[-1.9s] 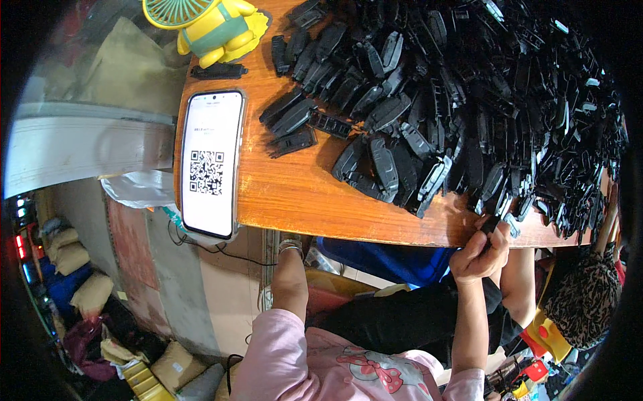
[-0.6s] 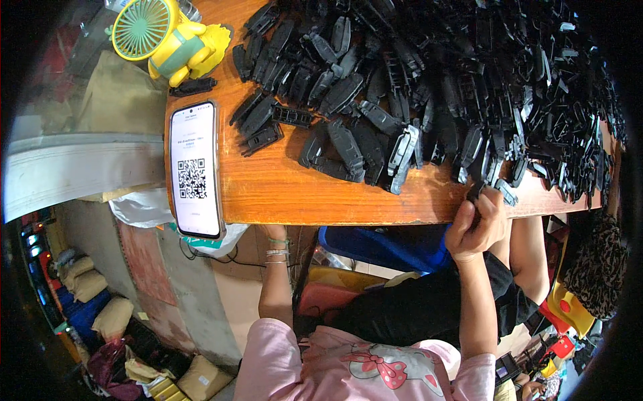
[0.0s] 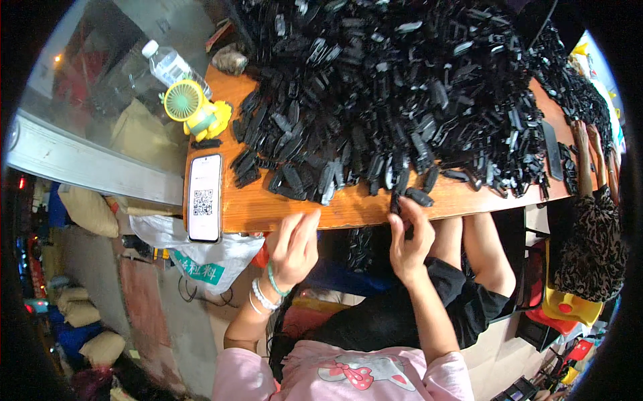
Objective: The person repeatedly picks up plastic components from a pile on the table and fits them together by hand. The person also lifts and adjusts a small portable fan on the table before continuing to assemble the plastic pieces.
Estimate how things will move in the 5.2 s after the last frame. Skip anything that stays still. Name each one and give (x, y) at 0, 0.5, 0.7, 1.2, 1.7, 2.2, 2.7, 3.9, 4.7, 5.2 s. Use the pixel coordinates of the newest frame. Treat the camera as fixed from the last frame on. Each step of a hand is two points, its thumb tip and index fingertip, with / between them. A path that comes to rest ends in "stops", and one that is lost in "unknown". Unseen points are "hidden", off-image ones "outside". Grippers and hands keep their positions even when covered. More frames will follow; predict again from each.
black plastic clip frame: (395, 204) (394, 220) (393, 225) (419, 254) (399, 253) (398, 259) hidden hidden hidden hidden
black plastic clip cover: hidden hidden (312, 173) (391, 252) (391, 251) (394, 258) hidden hidden hidden hidden
black plastic clip frame: (419, 197) (419, 197) (419, 197) (419, 197) (419, 197) (419, 197) (446, 181) (422, 239) hidden hidden
black plastic clip cover: hidden hidden hidden hidden hidden hidden (418, 196) (404, 238) hidden hidden
black plastic clip cover: (430, 179) (430, 179) (430, 179) (430, 179) (430, 179) (430, 179) (430, 179) (430, 179) (418, 208) (410, 225)
black plastic clip frame: (455, 175) (455, 175) (455, 175) (455, 175) (455, 175) (455, 175) (455, 175) (455, 175) (453, 165) (446, 192)
left hand: (311, 222)/(315, 214) (329, 164)/(315, 159) (298, 170)/(303, 159) (389, 263)/(389, 247) (392, 261)/(391, 246) (396, 263)/(398, 242) (406, 201)/(411, 191) (409, 247)/(412, 228) (426, 193)/(439, 177) (413, 237)/(416, 209)
right hand: (388, 213)/(401, 197) (392, 232)/(392, 224) (390, 239)/(399, 226) (420, 263)/(420, 230) (402, 267)/(402, 237) (399, 269)/(401, 252) (445, 189)/(450, 175) (415, 250)/(427, 218) (442, 179)/(441, 168) (431, 197)/(443, 192)

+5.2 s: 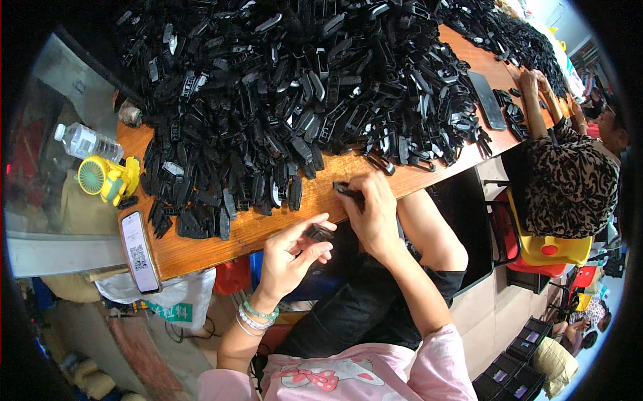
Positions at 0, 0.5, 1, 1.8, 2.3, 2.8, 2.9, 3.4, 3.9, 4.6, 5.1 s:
black plastic clip frame: (347, 190) (331, 242) (325, 243) hidden hidden hidden hidden hidden hidden hidden hidden
black plastic clip cover: (294, 193) (294, 193) (294, 193) (298, 187) (325, 228) (322, 237) (324, 240) (330, 256) hidden hidden hidden
black plastic clip frame: (380, 163) (380, 163) (380, 163) (379, 163) (345, 223) (336, 237) (334, 240) (335, 258) hidden hidden hidden
left hand: (326, 245)/(323, 214) (324, 256)/(318, 232) (329, 253)/(324, 236) (300, 195)/(290, 188) (324, 234)/(324, 212) (324, 249)/(314, 227) (325, 248)/(316, 228) (330, 265)/(329, 242) (319, 245)/(309, 227) (349, 215)/(350, 208) (354, 225)/(351, 216)
right hand: (342, 195)/(352, 186) (337, 254)/(330, 227) (331, 253)/(329, 227) (382, 169)/(386, 160) (347, 236)/(345, 211) (339, 248)/(331, 223) (340, 249)/(331, 222) (328, 266)/(334, 238) (383, 161)/(375, 128) (335, 182)/(329, 148) (402, 161)/(415, 147)

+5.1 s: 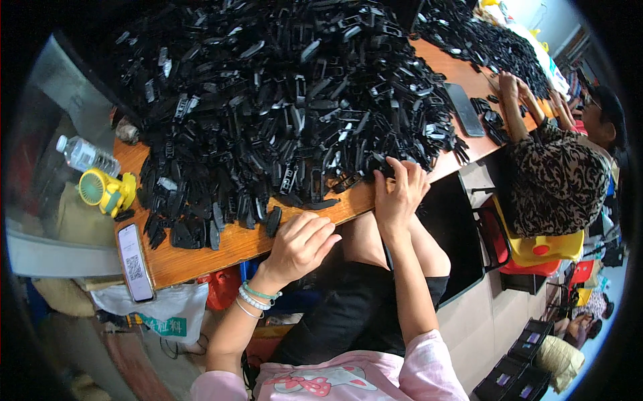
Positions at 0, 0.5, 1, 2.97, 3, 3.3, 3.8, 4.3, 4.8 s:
black plastic clip frame: hidden (385, 187) (375, 164) hidden hidden hidden hidden hidden hidden
black plastic clip frame: hidden hidden hidden hidden hidden (319, 206) (324, 214) (327, 214) (333, 223)
left hand: (334, 235)/(331, 226) (294, 186)/(288, 183) (277, 186)/(266, 185) (212, 257)/(220, 257) (217, 256)/(227, 259) (254, 243)/(249, 241) (288, 224)/(279, 215) (284, 199)/(284, 194) (300, 264)/(297, 240)
right hand: (379, 172)/(391, 158) (368, 177)/(381, 175) (370, 175)/(370, 161) (267, 280)/(272, 274) (276, 277)/(281, 271) (302, 226)/(301, 220) (329, 221)/(336, 209) (332, 226)/(333, 220) (332, 229)/(327, 205)

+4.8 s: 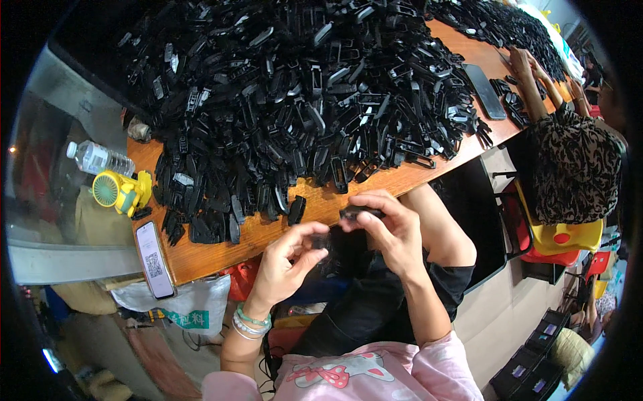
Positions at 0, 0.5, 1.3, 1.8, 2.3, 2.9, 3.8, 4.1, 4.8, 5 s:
black plastic clip frame: (359, 213) (333, 249) (317, 261) hidden hidden hidden hidden hidden hidden hidden
black plastic clip cover: (320, 242) (323, 249) (311, 261) hidden hidden hidden hidden hidden hidden hidden
black plastic clip cover: hidden hidden hidden hidden hidden hidden (278, 239) (241, 242) (252, 266) (255, 270)
black plastic clip frame: hidden hidden hidden hidden hidden hidden (278, 226) (298, 218) (261, 262) (262, 267)
left hand: (325, 255)/(322, 231) (321, 261)/(314, 242) (308, 268)/(311, 246) (158, 227)/(111, 169) (75, 233)/(94, 173) (194, 191)/(185, 189) (285, 251)/(276, 223) (249, 243)/(239, 225) (258, 277)/(244, 259) (258, 281)/(243, 263)
right hand: (357, 219)/(352, 193) (340, 260)/(327, 233) (319, 274)/(317, 247) (316, 247)/(311, 235) (528, 205)/(513, 102) (244, 153)/(243, 147) (290, 253)/(276, 237) (303, 234)/(305, 192) (272, 271)/(246, 246) (286, 278)/(256, 253)

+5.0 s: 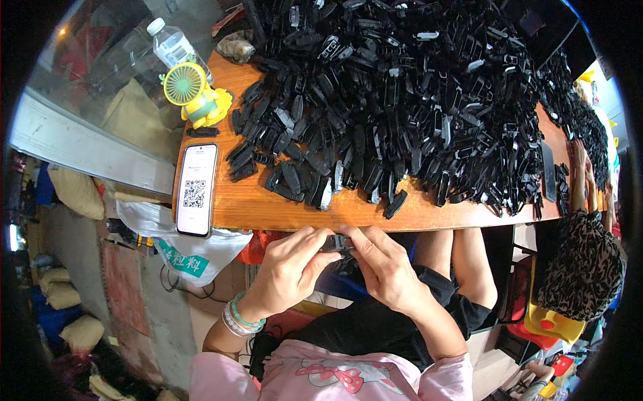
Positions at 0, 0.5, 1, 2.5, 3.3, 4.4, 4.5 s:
yellow and green portable fan: (195, 93) (195, 93) (194, 91) (192, 92) (202, 81) (189, 93) (188, 92)
left hand: (332, 254)/(328, 230) (334, 258)/(340, 233) (221, 93)/(176, 95) (228, 86)/(198, 86) (226, 73)/(192, 88) (214, 81)/(172, 95) (214, 80)/(169, 94)
right hand: (356, 261)/(346, 225) (348, 261)/(351, 235) (327, 270)/(327, 249) (323, 282)/(320, 271) (321, 285)/(319, 275) (309, 288)/(306, 279) (309, 288)/(306, 279)

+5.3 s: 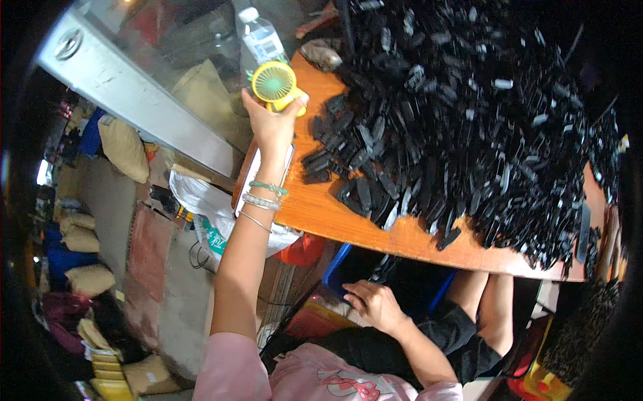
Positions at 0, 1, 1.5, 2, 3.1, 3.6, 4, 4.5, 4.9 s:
black plastic clip cover: hidden hidden (317, 147) (414, 253) (414, 283) (415, 275) (407, 273) hidden hidden
black plastic clip frame: hidden hidden hidden (488, 246) (428, 290) (423, 278) (412, 276) hidden hidden
left hand: (303, 98)/(247, 87) (302, 141)/(302, 135) (306, 144)/(307, 140) (409, 257)/(418, 247) (410, 289)/(420, 272) (413, 284)/(412, 268) (413, 282)/(415, 265) (430, 275)/(437, 259) (436, 244)/(441, 235)
right hand: (347, 298)/(347, 288) (355, 290)/(356, 283) (453, 257)/(457, 251) (483, 239)/(491, 238) (420, 297)/(428, 281) (421, 291)/(427, 267) (410, 288)/(420, 264) (435, 283)/(445, 274) (485, 245)/(493, 238)

